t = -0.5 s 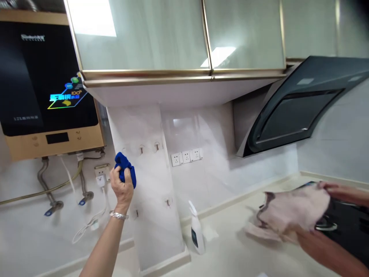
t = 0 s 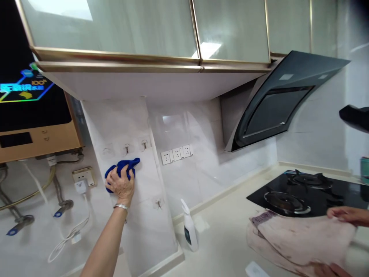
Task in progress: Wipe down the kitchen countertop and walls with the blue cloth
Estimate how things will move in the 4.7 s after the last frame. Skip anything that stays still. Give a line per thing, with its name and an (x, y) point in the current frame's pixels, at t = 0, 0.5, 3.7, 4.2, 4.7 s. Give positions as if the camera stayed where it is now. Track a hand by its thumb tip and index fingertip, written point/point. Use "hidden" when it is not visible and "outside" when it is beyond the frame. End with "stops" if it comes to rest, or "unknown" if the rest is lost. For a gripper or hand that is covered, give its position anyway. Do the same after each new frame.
blue cloth: (121, 172) (154, 175) (158, 250) (137, 180) (128, 275)
left hand: (130, 170)/(127, 167) (162, 176)/(164, 172) (160, 248)/(165, 243) (143, 182)/(146, 173) (134, 269)/(140, 269)

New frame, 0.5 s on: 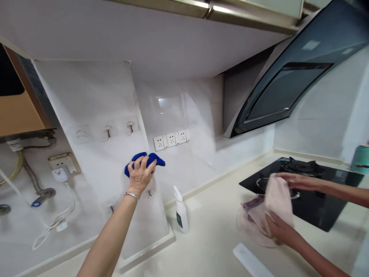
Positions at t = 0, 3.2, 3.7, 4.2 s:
blue cloth: (143, 163) (148, 236) (122, 169) (113, 266)
left hand: (152, 164)/(155, 160) (150, 235)/(155, 230) (129, 171)/(133, 161) (119, 260)/(127, 258)

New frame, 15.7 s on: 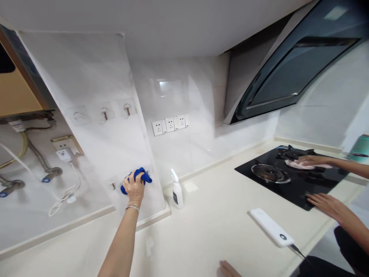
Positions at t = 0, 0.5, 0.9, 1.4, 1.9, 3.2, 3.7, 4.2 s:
blue cloth: (136, 180) (141, 203) (137, 255) (162, 270) (162, 270) (221, 247) (190, 228) (136, 260)
left hand: (139, 178)/(142, 173) (146, 201)/(150, 196) (143, 249)/(148, 247) (130, 255)/(133, 248) outside outside unknown

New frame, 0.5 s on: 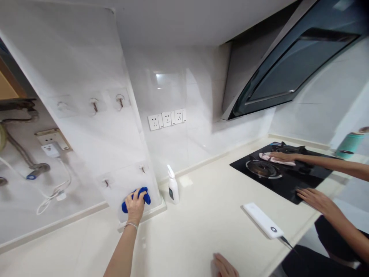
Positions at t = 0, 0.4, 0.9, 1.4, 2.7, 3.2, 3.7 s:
blue cloth: (136, 199) (132, 251) (157, 264) (157, 264) (215, 240) (185, 223) (131, 255)
left hand: (141, 198)/(145, 193) (138, 245)/(143, 243) (124, 251)/(128, 245) outside outside unknown

